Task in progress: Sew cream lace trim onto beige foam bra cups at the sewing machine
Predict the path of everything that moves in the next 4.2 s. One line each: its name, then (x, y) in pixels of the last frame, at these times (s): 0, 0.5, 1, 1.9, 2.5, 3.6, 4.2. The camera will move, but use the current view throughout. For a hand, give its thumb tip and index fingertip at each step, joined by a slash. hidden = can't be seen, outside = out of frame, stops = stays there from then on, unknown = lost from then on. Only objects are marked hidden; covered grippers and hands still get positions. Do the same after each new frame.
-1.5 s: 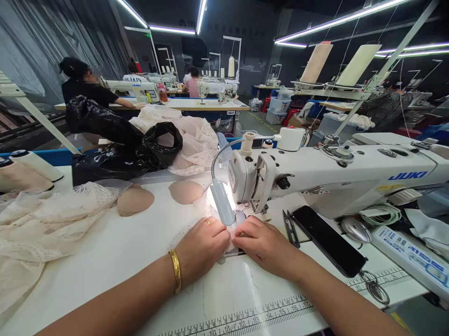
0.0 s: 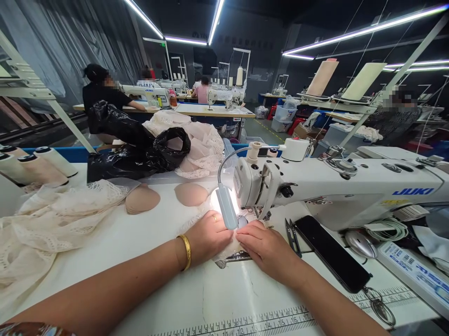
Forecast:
beige foam bra cup with cream lace: (224, 235) (227, 236) (227, 237) (189, 277) (206, 295) (216, 276) (233, 274)
left hand: (230, 232)/(227, 242) (229, 227)/(225, 231) (228, 226)/(227, 234) (200, 310)/(220, 289) (196, 282)/(209, 261) (214, 256)/(221, 248) (219, 265)/(232, 281)
right hand: (245, 239)/(234, 242) (245, 238)/(234, 238) (247, 239)/(236, 242) (214, 282)/(221, 263) (221, 295)/(226, 247) (225, 284)/(239, 245) (243, 235)/(238, 245)

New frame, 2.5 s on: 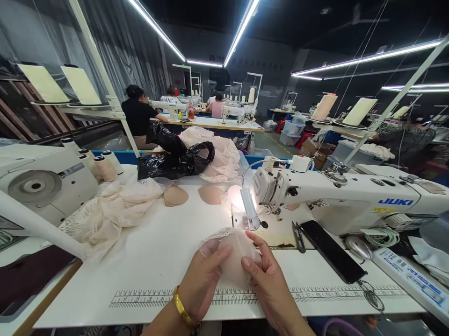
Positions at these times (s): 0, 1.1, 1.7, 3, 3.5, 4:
beige foam bra cup with cream lace: (235, 257) (241, 247) (250, 255) (254, 249) (252, 239) (251, 236)
left hand: (232, 243)/(236, 237) (242, 229)/(244, 229) (239, 246)/(250, 258) (239, 242)/(252, 250) (236, 230)/(243, 236) (230, 231)/(245, 233)
right hand: (247, 255)/(246, 232) (249, 251)/(255, 233) (257, 227)/(253, 235) (269, 231)/(256, 232) unknown

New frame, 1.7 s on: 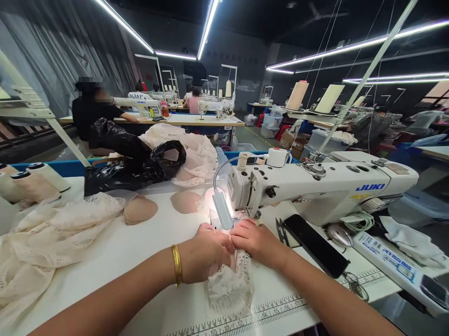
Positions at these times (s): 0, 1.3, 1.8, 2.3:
beige foam bra cup with cream lace: (232, 273) (237, 262) (233, 252) (233, 247)
left hand: (218, 265)/(231, 278) (219, 258)/(235, 265) (215, 244)/(223, 249) (208, 246)/(225, 245)
right hand: (239, 236)/(235, 246) (253, 237)/(239, 240) unknown

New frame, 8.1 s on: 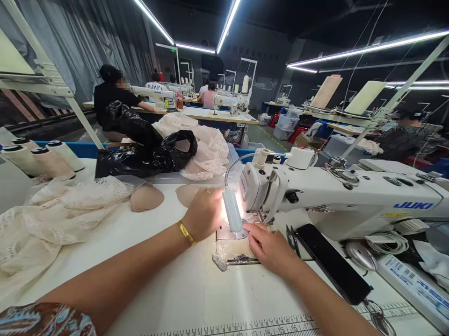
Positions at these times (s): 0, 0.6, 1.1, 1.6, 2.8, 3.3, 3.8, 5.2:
beige foam bra cup with cream lace: hidden (209, 207) (213, 213) (210, 210) (62, 218) hidden hidden hidden
black thread snips: (293, 240) (293, 240) (293, 240) (293, 240) (293, 240) (293, 240) (275, 236) (302, 281)

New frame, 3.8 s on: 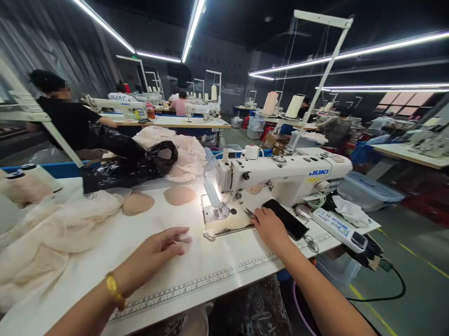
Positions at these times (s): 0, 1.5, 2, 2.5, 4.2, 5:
cream lace piece: (181, 250) (176, 249) (176, 249) (176, 249) (172, 268) (189, 255)
black thread snips: (251, 216) (257, 223) stops

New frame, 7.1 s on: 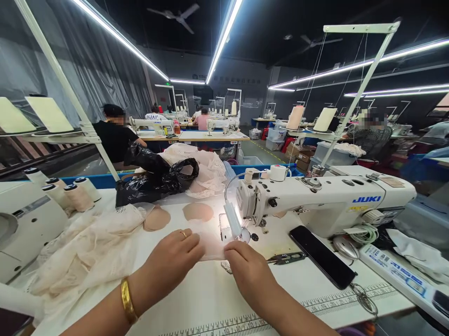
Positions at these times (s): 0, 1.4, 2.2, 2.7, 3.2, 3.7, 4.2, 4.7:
cream lace piece: (210, 246) (210, 244) (224, 255) (210, 243) (210, 241) (215, 232) (216, 230) (211, 232)
beige foam bra cup: (212, 246) (237, 244) (232, 243) (238, 244) (239, 244) (238, 239) (236, 236) (227, 234)
left hand: (195, 252)/(192, 264) (230, 253)/(232, 263) (225, 234)/(230, 237) (234, 252)/(234, 261) (234, 254)/(237, 262) (237, 243)/(239, 248) (237, 238)/(237, 244) (229, 234)/(233, 239)
right hand: (235, 257)/(222, 264) (255, 257)/(246, 266) (255, 256)/(242, 258) (256, 257)/(243, 261) (256, 257)/(243, 260) (253, 247)/(242, 248) (253, 245)/(243, 245) (256, 239)/(251, 243)

